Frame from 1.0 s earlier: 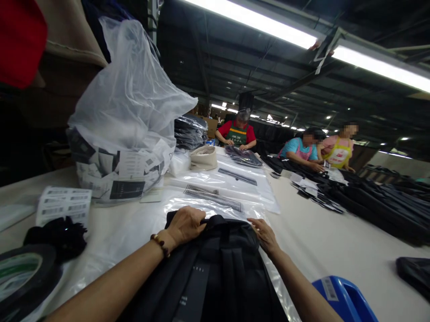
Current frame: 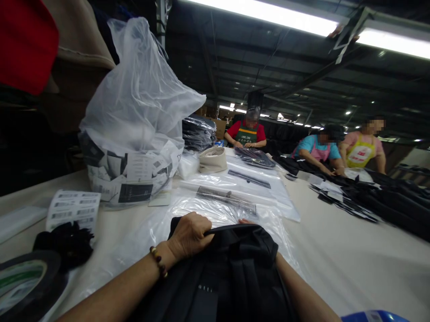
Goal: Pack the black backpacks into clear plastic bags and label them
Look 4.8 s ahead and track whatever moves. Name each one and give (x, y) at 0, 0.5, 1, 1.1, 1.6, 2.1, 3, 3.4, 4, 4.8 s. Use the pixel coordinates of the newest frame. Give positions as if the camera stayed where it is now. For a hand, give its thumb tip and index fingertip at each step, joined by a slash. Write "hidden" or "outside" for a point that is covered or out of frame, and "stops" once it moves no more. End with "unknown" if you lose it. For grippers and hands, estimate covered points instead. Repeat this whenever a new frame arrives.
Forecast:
clear plastic bag: (225, 209) (224, 208) (230, 195) (234, 195) (241, 198) (225, 195) (225, 192) (222, 206) hidden (235, 267)
left hand: (213, 232)/(202, 240) (214, 232)/(204, 239) (219, 208)/(215, 208) (218, 207)/(216, 211) (219, 195)/(218, 199) (218, 175)/(215, 182) (231, 202)/(229, 183) (202, 184)/(207, 189) (215, 220)/(209, 200) (183, 207)/(188, 214)
right hand: (244, 233)/(240, 224) (247, 202)/(249, 202) (252, 185)/(250, 191) (254, 188)/(252, 189) (248, 208)/(248, 211) (230, 215)/(239, 195) (234, 185)/(243, 197) (252, 202)/(256, 207) (240, 205)/(244, 213) (247, 246)/(239, 232)

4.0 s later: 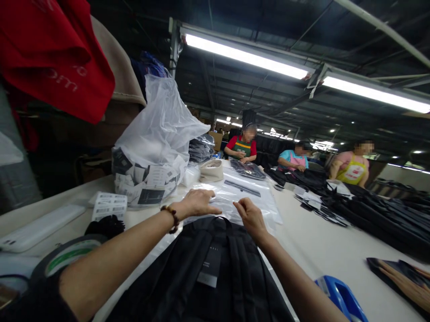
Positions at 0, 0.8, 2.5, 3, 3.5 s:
clear plastic bag: (225, 207) (218, 214) (220, 222) (222, 215) (223, 207)
left hand: (218, 212)/(213, 200) (196, 204)/(198, 210) unknown
right hand: (235, 202)/(238, 208) (239, 230)/(234, 222) (287, 243)/(293, 248) (281, 211)/(277, 214) unknown

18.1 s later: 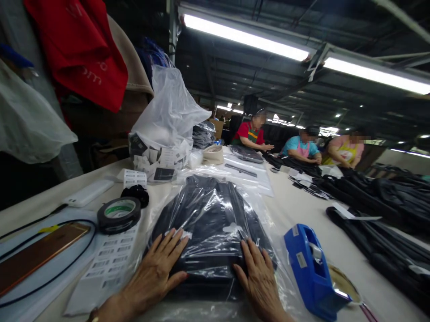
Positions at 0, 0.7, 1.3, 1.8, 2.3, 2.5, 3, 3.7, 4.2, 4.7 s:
black backpack: (210, 234) (214, 233) (214, 234) (214, 233) (214, 232) (214, 234) (216, 237) (217, 236) (217, 234) (220, 237)
left hand: (185, 269)/(190, 239) (179, 303)/(191, 265) (167, 283)/(192, 272) unknown
right hand: (237, 263)/(242, 240) (273, 314)/(275, 282) outside/(301, 304) unknown

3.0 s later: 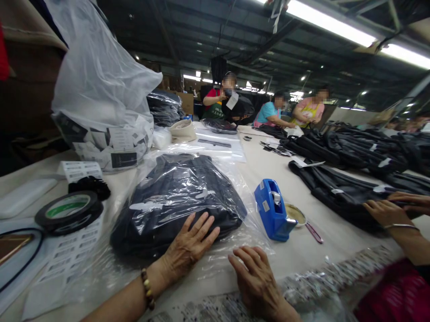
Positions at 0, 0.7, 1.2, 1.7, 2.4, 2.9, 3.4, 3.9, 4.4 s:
strip of clear tape: hidden hidden hidden hidden hidden hidden (290, 219) (293, 229) (291, 230)
left hand: (206, 240)/(218, 231) (206, 246)/(215, 242) (210, 241)/(210, 244) (209, 238)/(217, 239) (204, 236)/(224, 235) (200, 234)/(225, 234) stops
right hand: (245, 271)/(228, 259) (241, 261)/(233, 260) (235, 232)/(238, 239) (248, 230)/(246, 237) (259, 220)/(257, 222) unknown

